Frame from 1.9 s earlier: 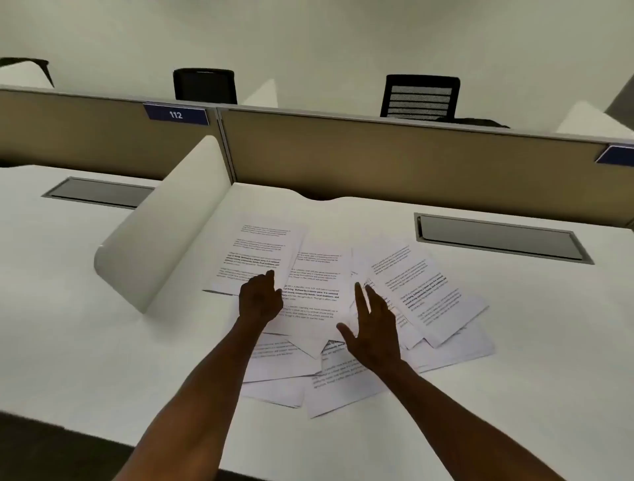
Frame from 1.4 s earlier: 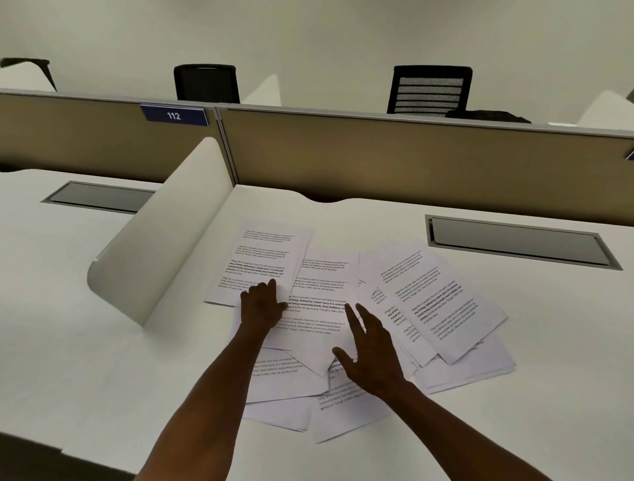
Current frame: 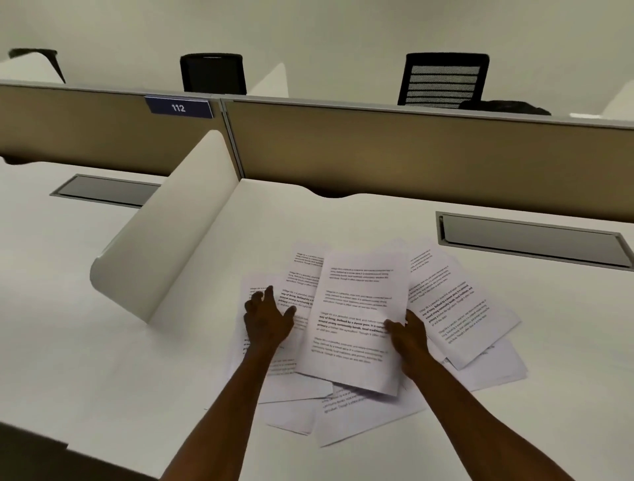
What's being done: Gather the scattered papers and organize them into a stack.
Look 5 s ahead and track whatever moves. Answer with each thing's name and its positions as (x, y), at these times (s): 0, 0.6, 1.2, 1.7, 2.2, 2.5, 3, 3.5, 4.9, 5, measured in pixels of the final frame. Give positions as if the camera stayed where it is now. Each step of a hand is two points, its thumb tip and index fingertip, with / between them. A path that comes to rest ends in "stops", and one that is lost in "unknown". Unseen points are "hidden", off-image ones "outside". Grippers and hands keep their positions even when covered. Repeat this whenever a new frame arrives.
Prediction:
stack of printed papers: (357, 319) (345, 320) (355, 339) (364, 332) (374, 343) (372, 344) (376, 343) (378, 342) (456, 322) (453, 322)
printed paper sheet: hidden hidden (295, 301) (295, 301) (316, 301) (316, 299) (342, 251) (378, 332) hidden hidden
left hand: (293, 308)/(268, 288) (305, 311)/(296, 292) (326, 334)/(326, 305) (335, 305)/(338, 310) (310, 313)/(281, 283) (311, 314)/(278, 278) (333, 259)/(327, 242) (356, 334)/(342, 318) (409, 359)/(397, 328) (409, 359)/(397, 327)
right hand: (387, 323)/(395, 308) (372, 327)/(376, 316) (376, 332)/(382, 312) (393, 318)/(399, 301) (408, 332)/(423, 309) (408, 335)/(417, 314) (408, 334)/(417, 314) (412, 315)/(415, 310) (465, 286)/(474, 272) (461, 288)/(473, 272)

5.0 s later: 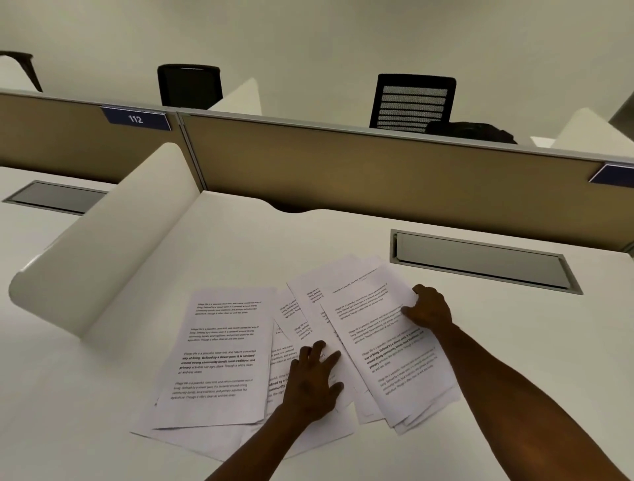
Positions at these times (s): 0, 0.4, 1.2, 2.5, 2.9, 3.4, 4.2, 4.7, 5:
stack of printed papers: (391, 342) (395, 344) (397, 353) (375, 346) (384, 347) (394, 350) (347, 345) (343, 349) (331, 351)
left hand: (342, 381)/(335, 348) (344, 382)/(336, 348) (347, 372)/(338, 339) (349, 317)/(309, 316) (359, 332)/(340, 305) (361, 327)/(357, 324) (313, 328)/(286, 328) (327, 332)/(302, 316) (308, 338)/(281, 307)
right hand: (401, 307)/(415, 292) (405, 308)/(419, 292) (421, 320)/(432, 314) (388, 322)/(408, 304) (396, 316)/(400, 311) (413, 337)/(424, 312) (373, 316)/(368, 301) (366, 322)/(366, 303) (371, 322)/(380, 310)

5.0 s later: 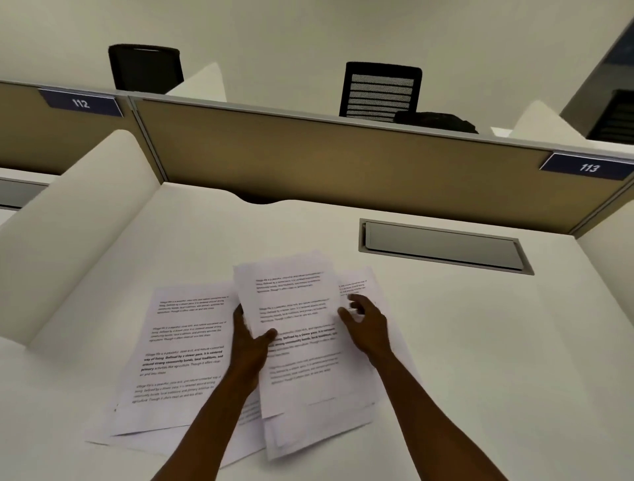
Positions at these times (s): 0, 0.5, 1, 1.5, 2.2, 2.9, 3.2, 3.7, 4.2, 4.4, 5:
stack of printed papers: (300, 342) (259, 359) (260, 364) (248, 402) (262, 360) (285, 345) (311, 342) (340, 341) (337, 343) (330, 350) (330, 350)
few printed paper sheets: (365, 312) (357, 337) (364, 332) (293, 312) hidden hidden hidden hidden hidden hidden hidden
few printed paper sheets: (178, 357) (178, 357) (178, 357) (178, 357) (178, 357) (178, 357) (178, 357) (176, 368) (176, 366) (165, 351) (273, 330)
left hand: (277, 331)/(248, 301) (229, 348)/(205, 300) (233, 361)/(222, 326) (224, 342)/(224, 334) (249, 362)/(233, 334) (251, 326)/(248, 304) (262, 317)/(256, 298) (172, 361)/(130, 357) (163, 351)/(140, 340) (164, 325)/(162, 308) (272, 302)/(255, 296)
right hand: (340, 311)/(349, 299) (374, 334)/(409, 310) (385, 325)/(395, 304) (333, 303)/(336, 274) (278, 354)/(311, 310) (307, 326)/(336, 301) (338, 325)/(340, 308) (364, 326)/(377, 310) (361, 327)/(384, 307) (346, 325)/(363, 304) (331, 314)/(343, 296)

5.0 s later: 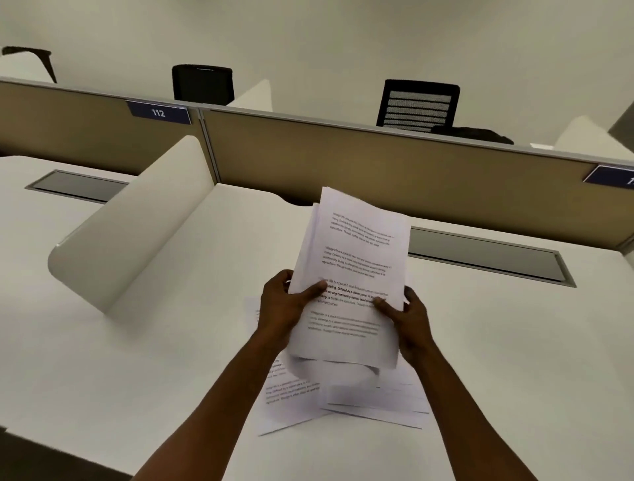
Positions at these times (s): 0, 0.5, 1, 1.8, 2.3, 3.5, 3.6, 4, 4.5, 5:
stack of printed papers: (376, 392) (382, 336) (380, 334) (374, 336) (374, 336) (379, 335) (380, 334) (375, 335) (383, 343) (379, 344)
printed paper sheet: (282, 382) (282, 382) (282, 382) (289, 354) (296, 353) hidden hidden hidden hidden hidden
left hand: (326, 280)/(310, 277) (340, 319)/(333, 307) (325, 311)/(307, 301) (292, 334)/(241, 309) (298, 336)/(285, 302) (352, 318)/(329, 302) (354, 326)/(323, 306) (354, 315)/(317, 296) (371, 307)/(353, 291) (370, 327)/(333, 299)
right hand: (374, 300)/(385, 287) (427, 319)/(432, 305) (412, 321)/(419, 309) (358, 343)/(369, 325) (358, 344)/(369, 325) (414, 310)/(420, 301) (414, 316)/(425, 306) (387, 325)/(415, 309) (390, 335)/(415, 313) (387, 333)/(413, 312)

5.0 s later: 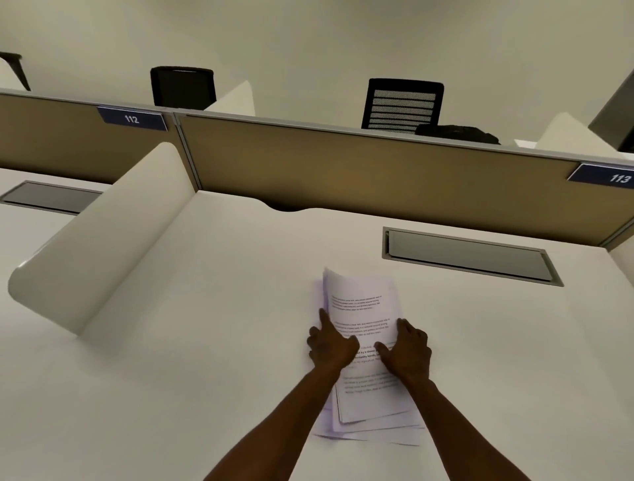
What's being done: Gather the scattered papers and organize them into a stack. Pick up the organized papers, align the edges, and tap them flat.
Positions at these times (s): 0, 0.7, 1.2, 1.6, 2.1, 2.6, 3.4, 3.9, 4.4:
stack of printed papers: (367, 355) (364, 354) (364, 327) (362, 277) (342, 299) (340, 305) stops
left hand: (357, 339)/(319, 310) (346, 320)/(337, 316) (352, 303)/(346, 287) (329, 269)/(323, 251) (317, 297)/(311, 277) (321, 306)/(309, 289) (312, 315)/(306, 299) (310, 318)/(305, 302) (301, 325)/(302, 309)
right hand: (375, 343)/(401, 319) (375, 343)/(401, 319) (391, 313)/(412, 308) (392, 282)/(394, 274) (366, 310)/(372, 295) (364, 318)/(373, 302) (363, 328)/(374, 308) (362, 325)/(371, 310) (362, 330)/(370, 316)

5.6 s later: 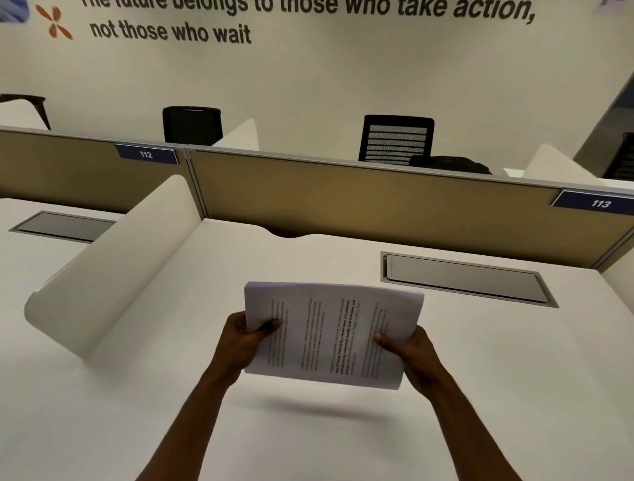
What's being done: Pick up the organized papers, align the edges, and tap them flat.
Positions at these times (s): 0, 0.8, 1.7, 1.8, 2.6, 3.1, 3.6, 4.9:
stack of printed papers: (330, 334) (328, 346) (327, 321) (328, 312) (318, 327) (319, 334) (309, 321) (312, 347)
left hand: (280, 321)/(279, 322) (274, 344)/(272, 336) (311, 302)/(316, 296) (303, 303)/(309, 303) (286, 334)/(289, 330) (287, 344)/(289, 336) (305, 293)/(308, 269) (262, 348)/(260, 341)
right hand: (375, 339)/(375, 322) (366, 359)/(372, 340) (374, 316)/(371, 306) (376, 313)/(376, 294) (345, 341)/(347, 326) (342, 352)/(345, 336) (351, 327)/(343, 313) (356, 358)/(360, 341)

